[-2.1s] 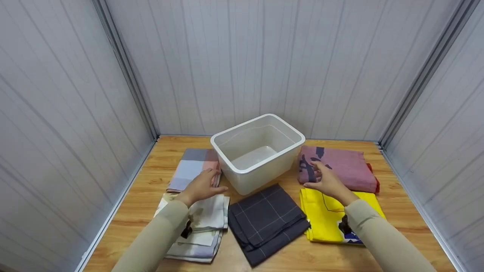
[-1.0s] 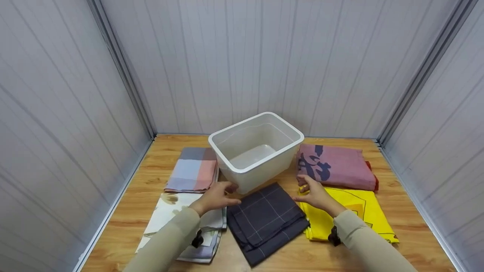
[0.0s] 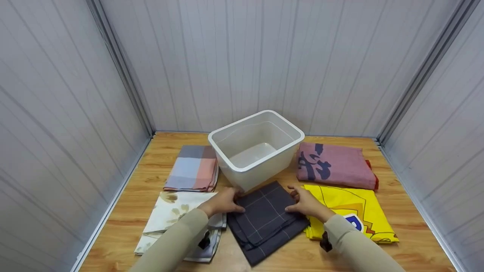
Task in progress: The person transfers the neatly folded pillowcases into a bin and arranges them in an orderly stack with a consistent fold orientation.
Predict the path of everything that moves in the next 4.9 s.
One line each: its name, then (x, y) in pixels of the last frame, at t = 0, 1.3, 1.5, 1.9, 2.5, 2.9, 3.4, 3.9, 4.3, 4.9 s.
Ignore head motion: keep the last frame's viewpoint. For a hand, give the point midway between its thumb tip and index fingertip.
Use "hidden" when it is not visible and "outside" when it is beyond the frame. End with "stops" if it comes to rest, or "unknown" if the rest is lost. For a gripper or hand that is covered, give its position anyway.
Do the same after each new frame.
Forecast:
dark gray checked pillowcase: (267, 221) (267, 221) (268, 219) (270, 217) (277, 208) (280, 201) (279, 195) (273, 187) (270, 184) (266, 182)
left hand: (242, 201) (254, 199) (257, 198) (255, 196) (249, 201) (244, 204) (242, 196) (241, 178) (238, 161) (236, 155)
right hand: (284, 195) (283, 195) (284, 193) (285, 193) (289, 182) (293, 178) (297, 172) (298, 169) (295, 166) (293, 175)

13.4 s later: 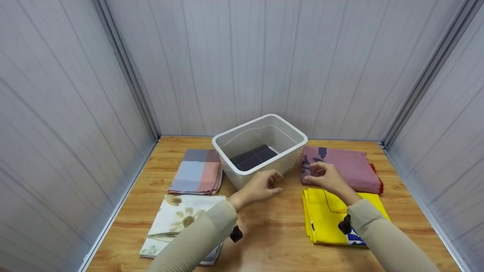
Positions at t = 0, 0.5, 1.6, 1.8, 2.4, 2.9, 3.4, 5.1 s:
left hand: (280, 183) (282, 192) (288, 197) (289, 197) (298, 199) (304, 203) stops
right hand: (304, 171) (307, 179) (321, 187) (325, 186) (335, 187) (348, 189) (360, 193) (370, 203)

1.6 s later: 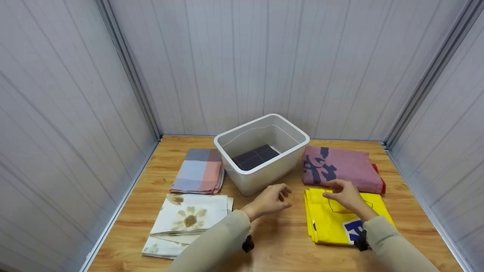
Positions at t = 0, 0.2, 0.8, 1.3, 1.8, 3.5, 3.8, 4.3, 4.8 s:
yellow cartoon-print pillowcase: (348, 217) (348, 217) (348, 217) (348, 217) (348, 217) (349, 218) (348, 218) (339, 214) (335, 209)
left hand: (290, 197) (291, 197) (299, 199) (305, 203) (308, 205) (309, 204) (306, 203) (297, 195) (294, 192)
right hand: (323, 187) (327, 186) (337, 187) (350, 189) (362, 193) (372, 203) (368, 200) (359, 191) (353, 186)

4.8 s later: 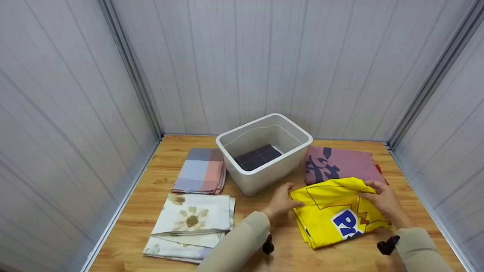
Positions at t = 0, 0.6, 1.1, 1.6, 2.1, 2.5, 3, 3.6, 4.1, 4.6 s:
yellow cartoon-print pillowcase: (339, 211) (335, 211) (331, 206) (324, 200) (319, 196) (316, 191) (311, 182) (313, 169) (309, 168) hidden
left hand: (297, 193) (296, 199) (296, 191) (295, 179) (295, 170) (294, 165) (294, 155) (294, 142) (287, 139) unknown
right hand: (357, 187) (354, 185) (354, 183) (353, 183) (350, 183) (345, 184) (337, 185) (316, 189) (315, 187) unknown

